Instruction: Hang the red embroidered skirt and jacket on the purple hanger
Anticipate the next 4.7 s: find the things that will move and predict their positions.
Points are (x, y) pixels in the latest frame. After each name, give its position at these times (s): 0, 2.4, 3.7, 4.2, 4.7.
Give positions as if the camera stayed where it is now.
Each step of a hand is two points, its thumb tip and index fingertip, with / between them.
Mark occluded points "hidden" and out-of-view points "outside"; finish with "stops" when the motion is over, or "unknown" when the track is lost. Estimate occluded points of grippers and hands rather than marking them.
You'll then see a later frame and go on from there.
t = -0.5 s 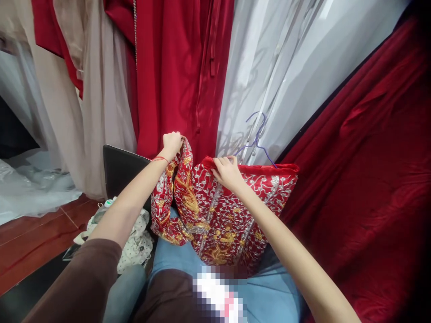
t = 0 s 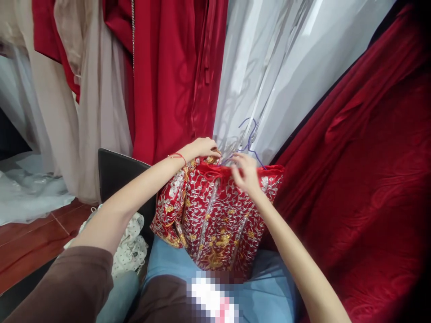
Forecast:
red and gold embroidered jacket: (175, 199) (189, 167) (226, 156) (230, 156) (228, 152)
left hand: (219, 153)/(212, 150) (196, 132)/(197, 135) (204, 134)/(202, 134) unknown
right hand: (237, 164)/(231, 157) (245, 173)/(239, 174) (267, 154)/(276, 157) (274, 154)/(268, 153) (258, 152)/(261, 154)

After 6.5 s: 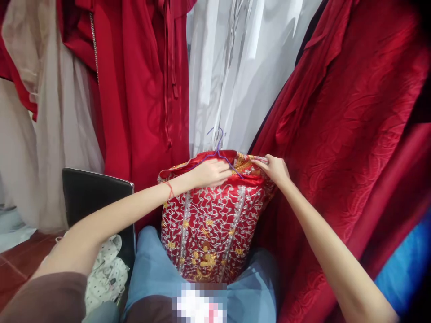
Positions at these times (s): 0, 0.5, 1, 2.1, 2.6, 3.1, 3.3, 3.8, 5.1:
red and gold embroidered jacket: (236, 163) (241, 168) (247, 168) (237, 216) (227, 215) (226, 207) stops
left hand: (226, 180)/(228, 178) (239, 154)/(236, 157) (235, 151)/(232, 152) (224, 162)/(224, 163) (206, 151)/(209, 146) (196, 179)/(197, 180) (197, 170)/(197, 172) (191, 160)/(188, 154) (192, 153)/(193, 154)
right hand: (251, 159)/(264, 166) (241, 159)/(254, 158) (267, 165)/(262, 162) (216, 202)/(214, 191) (220, 174)/(229, 178) (221, 166)/(225, 173) (221, 167)/(226, 174) (218, 161)/(222, 168) (218, 157)/(222, 157)

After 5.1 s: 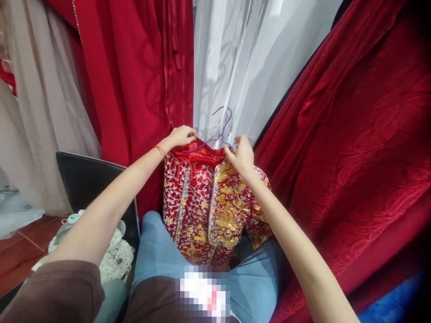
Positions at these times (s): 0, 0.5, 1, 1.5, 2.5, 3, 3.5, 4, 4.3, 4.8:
red and gold embroidered jacket: (230, 199) (229, 195) (219, 188) (222, 194) (210, 189) (210, 194) (211, 194) (212, 197) (210, 193) (208, 192)
left hand: (196, 138)/(197, 139) (197, 135)/(196, 132) (152, 124)/(156, 121) (162, 168)/(160, 167) (191, 189)/(188, 198) (202, 202)/(204, 203) (164, 166)/(166, 170) (161, 167)/(162, 171) (178, 165)/(171, 151) (206, 147)/(208, 146)
right hand: (226, 143)/(230, 143) (205, 132)/(205, 131) (216, 140)/(212, 137) (240, 175)/(252, 175) (219, 185)/(218, 187) (205, 178)/(205, 180) (257, 183)/(261, 182) (257, 180)/(273, 182) (244, 189)/(265, 181) (219, 154)/(216, 148)

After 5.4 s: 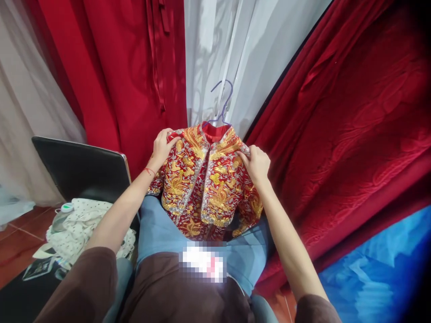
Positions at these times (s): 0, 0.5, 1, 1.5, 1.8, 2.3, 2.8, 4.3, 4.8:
left hand: (177, 138)/(172, 134) (175, 149)/(166, 146) (181, 212)/(181, 213) (192, 219)/(193, 215) (194, 222)/(196, 217) unknown
right hand: (241, 151)/(249, 152) (228, 179)/(235, 171) (210, 213)/(211, 219) unknown

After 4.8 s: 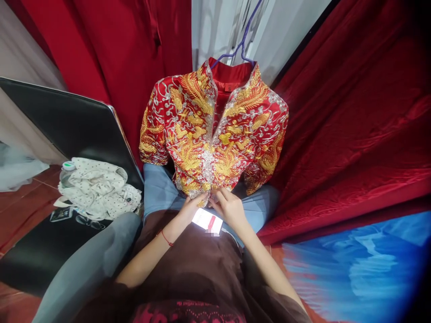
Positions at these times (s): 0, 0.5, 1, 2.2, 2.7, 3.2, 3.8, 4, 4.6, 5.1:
left hand: (206, 194)/(204, 187) (207, 195)/(205, 189) (198, 186)/(197, 182) (197, 186)/(192, 188) (200, 181)/(197, 183) (205, 163)/(200, 166) (209, 140)/(208, 140) (208, 143)/(207, 143) (212, 150)/(213, 134) (215, 155)/(214, 138)
right hand: (211, 198)/(211, 193) (212, 197)/(208, 195) (202, 183)/(200, 185) (199, 179)/(199, 179) (209, 152)/(208, 154) (215, 117)/(212, 117) (219, 110)/(215, 112) (220, 108)/(215, 105) (225, 127)/(217, 108) (222, 125)/(219, 104)

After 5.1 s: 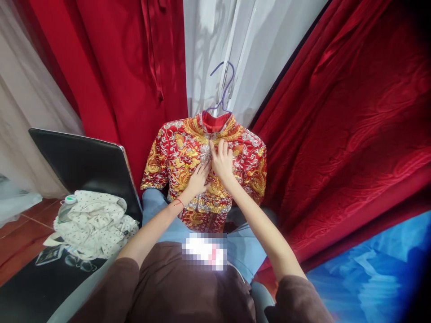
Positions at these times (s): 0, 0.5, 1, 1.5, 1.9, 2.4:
left hand: (211, 181)/(210, 166) (207, 194)/(211, 184) (160, 143)/(145, 130) (163, 171)/(159, 169) (155, 163)/(147, 168) (150, 162)/(146, 161)
right hand: (215, 156)/(211, 140) (204, 173)/(199, 160) (240, 158)/(263, 138) (254, 193)/(253, 191) (282, 195)/(283, 194) (260, 193)/(270, 188)

